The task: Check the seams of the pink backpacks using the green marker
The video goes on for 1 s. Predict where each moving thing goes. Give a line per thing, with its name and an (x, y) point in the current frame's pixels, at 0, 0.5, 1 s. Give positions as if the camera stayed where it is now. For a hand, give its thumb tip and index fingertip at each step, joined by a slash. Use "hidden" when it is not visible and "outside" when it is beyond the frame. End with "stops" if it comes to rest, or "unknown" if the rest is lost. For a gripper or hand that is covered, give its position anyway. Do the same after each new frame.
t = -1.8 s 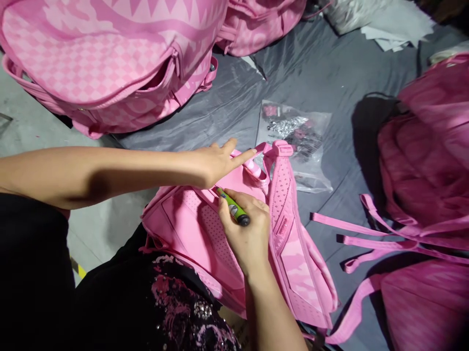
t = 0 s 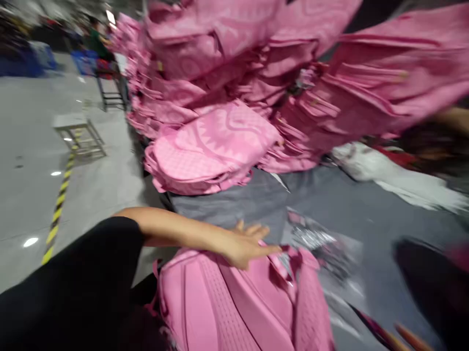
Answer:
green marker: hidden outside (257, 291)
pink backpack: (242, 302) outside (242, 350)
black card tag: hidden (286, 298) (242, 279)
left hand: (248, 262)/(286, 254) (288, 304)/(282, 291) (217, 267)/(228, 268)

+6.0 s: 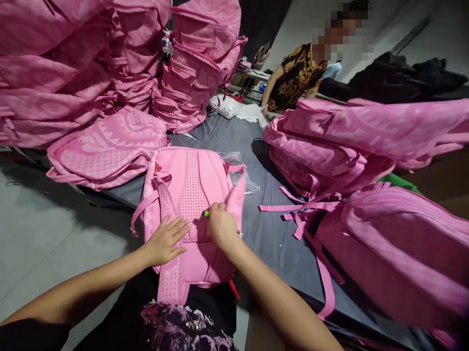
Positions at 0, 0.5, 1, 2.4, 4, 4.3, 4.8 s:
green marker: (207, 214) (239, 234) (236, 239) (252, 214) hidden (248, 229) (243, 226)
pink backpack: (191, 214) (193, 215) (195, 220) (189, 196) (232, 263) (224, 249) (225, 243)
left hand: (183, 248)/(191, 228) (191, 246)/(197, 235) (230, 206)/(218, 196) (224, 203)/(220, 204) (238, 232)/(236, 226) (222, 199)/(229, 195) (214, 205)/(233, 174)
right hand: (213, 213)/(212, 211) (231, 226)/(234, 229) (232, 237)/(234, 238) (235, 204)/(236, 210) unknown

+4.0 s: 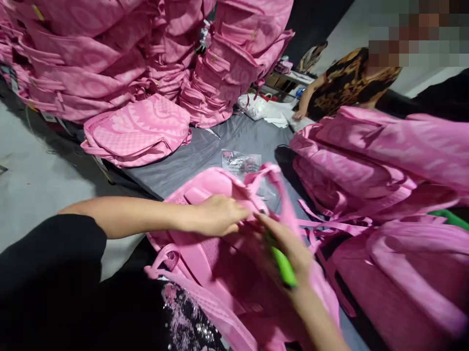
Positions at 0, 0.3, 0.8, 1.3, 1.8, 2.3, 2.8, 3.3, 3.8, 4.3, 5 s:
green marker: hidden (254, 227) (250, 223) (255, 217) (258, 219) (252, 206) (252, 208) (251, 209) (250, 211) (242, 207) (234, 204)
pink backpack: (231, 253) (226, 241) (227, 237) (227, 232) (226, 232) (225, 231) (225, 228) (225, 230) (227, 229) (234, 237) (238, 240)
left hand: (243, 227)/(242, 221) (233, 194)/(241, 191) (224, 200)/(250, 173) (230, 195)/(257, 178) (234, 195)/(266, 185) (231, 199)/(260, 179) (233, 195)/(258, 179) (231, 196)/(258, 180) (230, 193)/(257, 179) (214, 198)/(247, 175) (212, 191)/(244, 176)

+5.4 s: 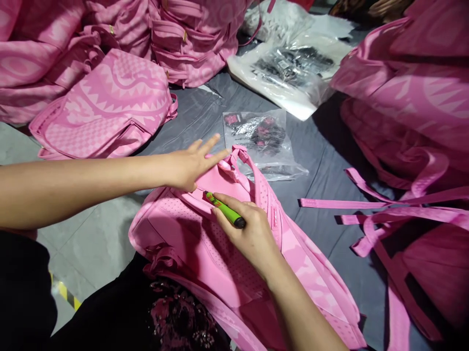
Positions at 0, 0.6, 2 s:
pink backpack: (234, 258) (230, 248) (226, 247)
left hand: (189, 185)/(228, 152) (192, 184)/(219, 150) (193, 183)/(218, 152)
right hand: (214, 209)/(209, 195) (208, 201)/(205, 192) (207, 200)/(203, 191)

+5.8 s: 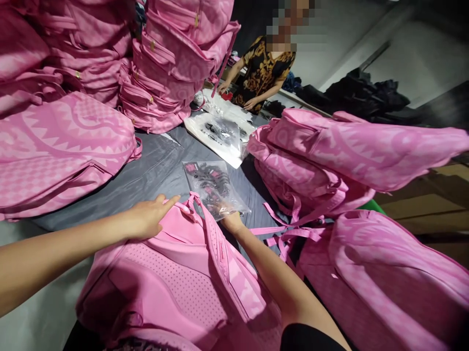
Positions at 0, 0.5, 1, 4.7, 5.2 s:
green marker: hidden (274, 238) (234, 265) hidden hidden
pink backpack: (172, 283) (175, 289) (173, 313) hidden hidden
pink backpack: (59, 154) (59, 154) (59, 154) (44, 167) (69, 132)
black card tag: hidden (246, 220) (195, 243) hidden hidden
left hand: (158, 224)/(179, 197) (160, 223)/(178, 194) (196, 244)/(197, 238) (134, 191)/(112, 159) (56, 149)/(52, 131)
right hand: (219, 213)/(213, 210) (252, 226)/(250, 227) (208, 247)/(200, 233) unknown

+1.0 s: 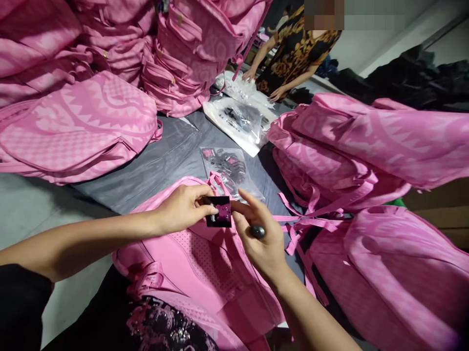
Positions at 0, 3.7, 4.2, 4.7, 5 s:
green marker: (256, 230) hidden hidden (267, 264) (190, 209)
pink backpack: (81, 129) (87, 139) (105, 104) (175, 240) (168, 245)
left hand: (219, 213)/(220, 209) (157, 167)/(140, 136) (99, 120)/(94, 104) (119, 212)/(111, 201) (175, 255)/(183, 230)

